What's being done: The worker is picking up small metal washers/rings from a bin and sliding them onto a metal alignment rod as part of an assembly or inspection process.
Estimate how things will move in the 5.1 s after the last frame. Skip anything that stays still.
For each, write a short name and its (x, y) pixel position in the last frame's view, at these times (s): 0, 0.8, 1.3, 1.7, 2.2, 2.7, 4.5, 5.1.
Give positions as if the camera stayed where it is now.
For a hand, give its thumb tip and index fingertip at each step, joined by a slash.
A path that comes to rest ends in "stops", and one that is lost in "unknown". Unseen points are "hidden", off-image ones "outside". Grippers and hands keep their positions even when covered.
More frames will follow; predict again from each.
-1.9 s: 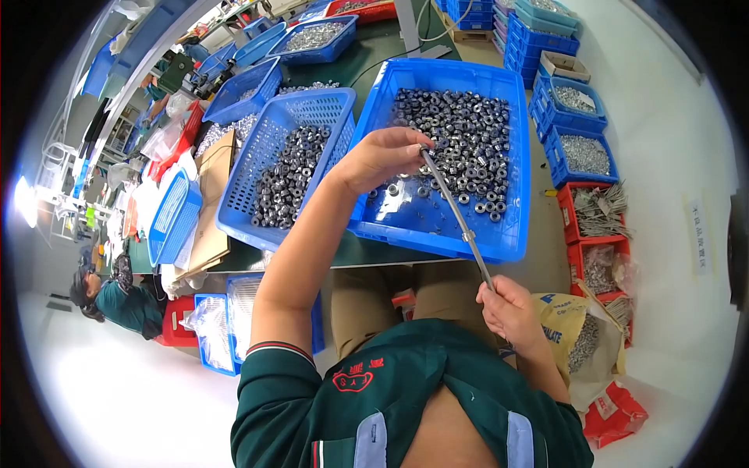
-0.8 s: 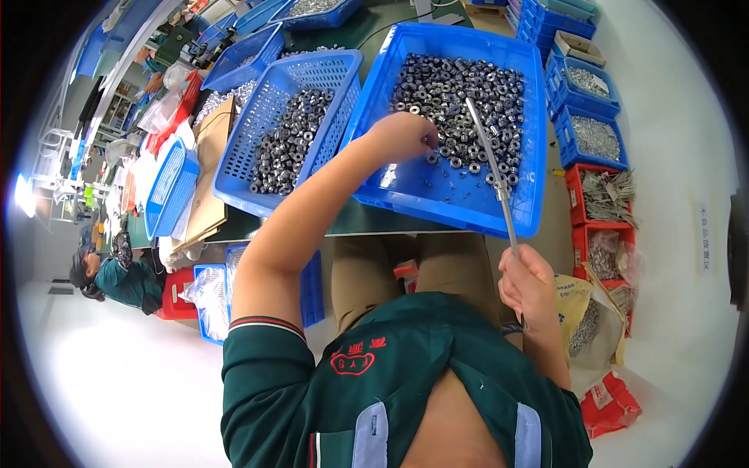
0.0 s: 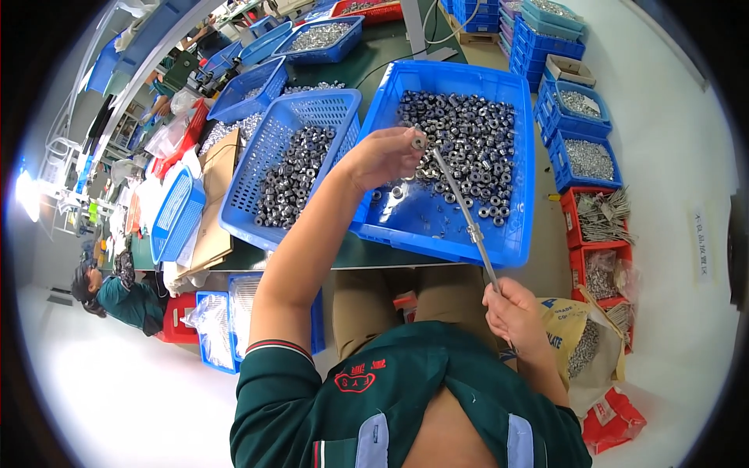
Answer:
long metal rod: (474, 229) (467, 227) (484, 211) (467, 229) (464, 232) (465, 214) (466, 235) (461, 237)
small metal ring: (419, 143) (422, 141) (418, 139) (419, 140) (426, 146) (459, 202) hidden hidden
left hand: (413, 128)/(423, 141) (415, 142)/(427, 133) (409, 132)/(427, 133) (410, 134)/(420, 135) (415, 144)/(425, 139) (446, 207)/(467, 164) (414, 151)/(426, 147) (407, 145)/(419, 142)
right hand: (493, 293)/(491, 303) (489, 290)/(488, 302) (492, 285)/(493, 290) (487, 296)/(486, 304) (479, 295)/(478, 306) (482, 278)/(480, 290) (487, 298)/(486, 306) (488, 299)/(486, 311)

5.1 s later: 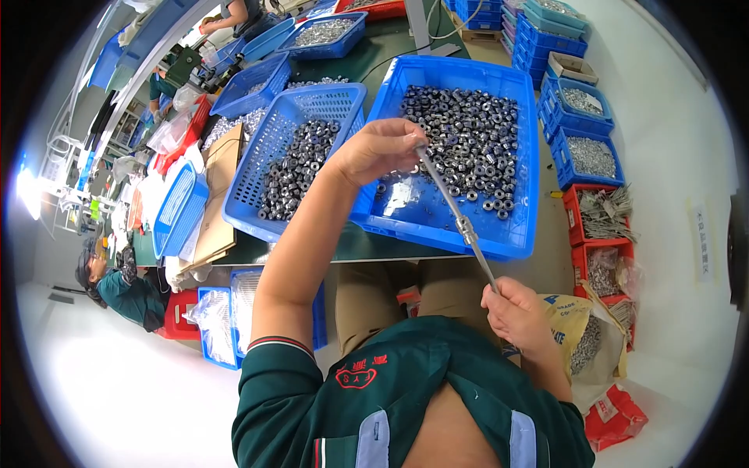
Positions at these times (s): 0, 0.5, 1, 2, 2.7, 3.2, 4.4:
long metal rod: (467, 230) (472, 214) (492, 220) (478, 227) (472, 233) (475, 222) hidden
small metal ring: (420, 147) (465, 198) hidden hidden hidden hidden hidden
small metal ring: hidden hidden hidden (428, 139) (430, 147) (453, 170) hidden
left hand: (413, 139)/(425, 136) (461, 193)/(470, 188) (411, 166)/(413, 157) (422, 128)/(423, 131) (425, 141)/(432, 142) (447, 168)/(459, 163) (399, 170)/(402, 169)
right hand: (493, 292)/(491, 304) (487, 279)/(485, 289) (502, 281)/(500, 290) (492, 288)/(491, 296) (488, 294)/(488, 304) (494, 283)/(490, 297) unknown

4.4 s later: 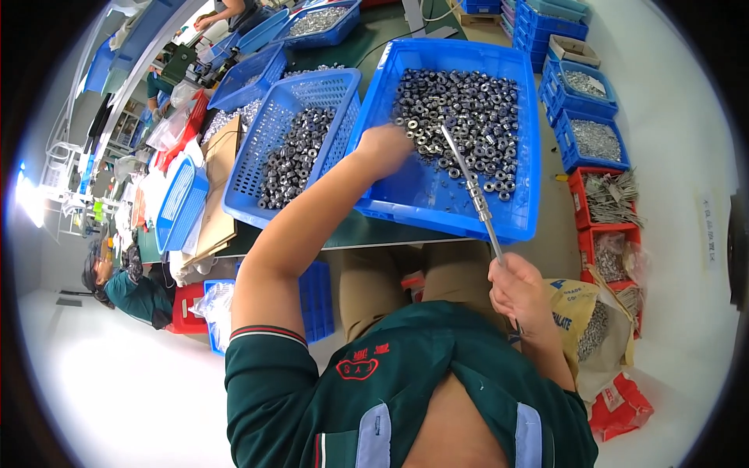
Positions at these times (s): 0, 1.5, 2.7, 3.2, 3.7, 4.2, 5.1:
long metal rod: hidden (487, 197) (492, 210) (477, 211) (485, 201) (497, 206) (483, 212)
small metal ring: hidden hidden hidden (429, 116) (469, 158) hidden hidden
left hand: (397, 154)/(400, 152) (464, 150)/(477, 153) (416, 161)/(418, 153) (421, 111)/(439, 118) (456, 149)/(473, 152) (418, 148)/(422, 141) (406, 109)/(419, 115)

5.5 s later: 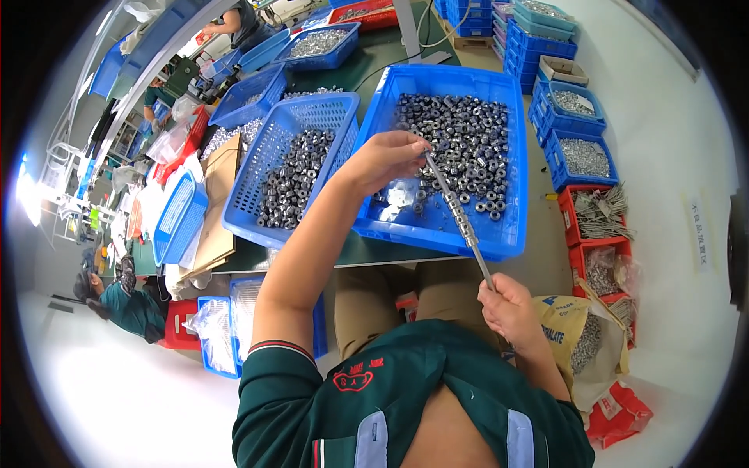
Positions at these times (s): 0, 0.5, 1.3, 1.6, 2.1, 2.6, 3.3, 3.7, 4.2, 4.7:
long metal rod: (468, 234) (472, 228) (484, 228) (482, 234) (468, 233) (465, 238) (467, 227) (483, 228) (481, 229) (470, 232)
small metal ring: (426, 151) (454, 183) hidden hidden hidden hidden hidden hidden hidden hidden
small metal ring: hidden hidden hidden hidden (431, 145) (415, 150) (437, 172) hidden hidden hidden
small metal ring: hidden hidden hidden hidden hidden hidden hidden hidden (425, 170) (419, 149)
left hand: (421, 141)/(428, 147) (452, 174)/(457, 180) (427, 185)/(420, 179) (419, 148)/(426, 148) (422, 141)/(431, 144) (408, 146)/(417, 145) (422, 154)/(430, 161) (422, 195)/(421, 184) (422, 170)/(423, 168) (415, 139)/(427, 146)
right hand: (483, 291)/(485, 298) (486, 286)/(486, 293) (494, 287)/(495, 293) (493, 288)/(494, 295) (482, 290)/(484, 296) (485, 295)/(487, 306) (488, 282)/(486, 296) (498, 284)/(498, 295) (495, 286)/(495, 295) (489, 288)/(489, 298)

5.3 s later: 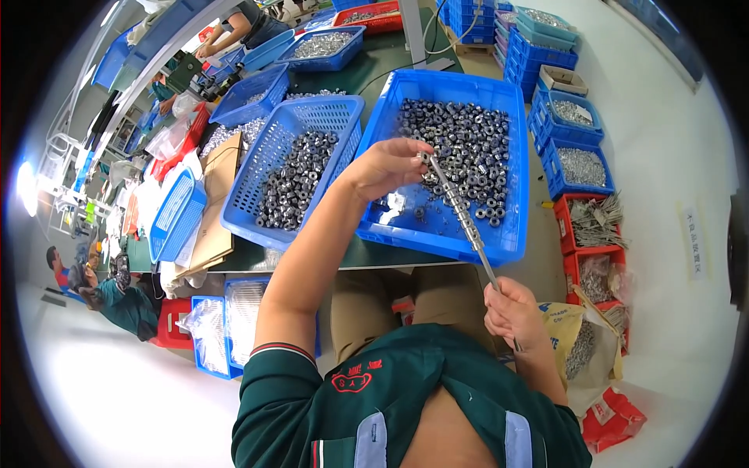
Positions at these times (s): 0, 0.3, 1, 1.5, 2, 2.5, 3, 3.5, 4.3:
long metal rod: (475, 238) (481, 236) (474, 238) (486, 225) (497, 200) (500, 203) (466, 239) (461, 241) (484, 224)
small metal ring: (423, 157) (394, 144) (407, 158) (401, 151) (412, 260) (411, 144) (397, 140) (401, 150) hidden
left hand: (418, 158)/(429, 150) (388, 137)/(404, 134) (402, 153)/(410, 144) (386, 147)/(407, 143) (384, 262)/(437, 255) (400, 152)/(416, 126) (385, 140)/(399, 129) (393, 150)/(405, 142) (397, 175)/(410, 159)
right hand: (493, 292)/(492, 302) (496, 290)/(496, 302) (492, 292)/(491, 301) (495, 282)/(496, 289) (501, 266)/(504, 273) (503, 264)/(504, 267) (492, 291)/(488, 300) (485, 293)/(483, 304) (496, 279)/(494, 292)

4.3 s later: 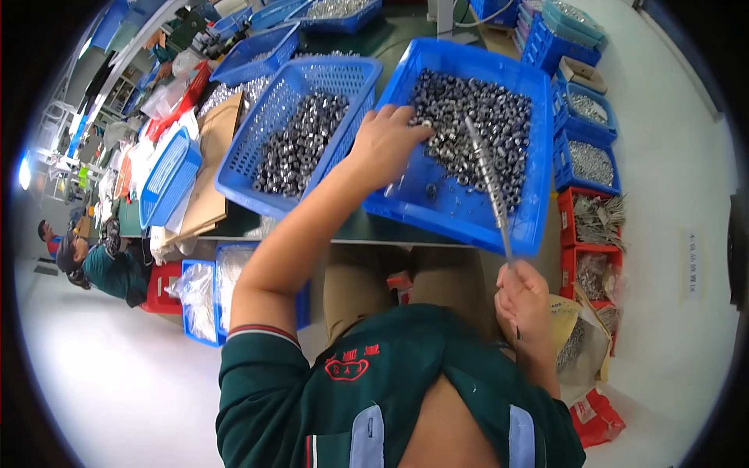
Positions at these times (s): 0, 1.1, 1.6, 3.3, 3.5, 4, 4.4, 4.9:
long metal rod: (500, 214) (508, 222) (498, 224) (481, 207) (461, 180) (345, 135) (305, 187) (200, 299)
left hand: (411, 150)/(426, 135) (429, 122)/(444, 121) (423, 109)/(437, 110) (436, 119)/(450, 131) (419, 120)/(416, 119) (349, 106)/(353, 118) (342, 116)/(346, 125) (384, 106)/(385, 101)
right hand: (507, 273)/(503, 286) (510, 280)/(511, 291) (506, 284)/(507, 293) (502, 261)/(492, 281) (478, 223)/(472, 242) (331, 135)/(339, 139) (303, 197)/(311, 215) (340, 441)/(292, 378)

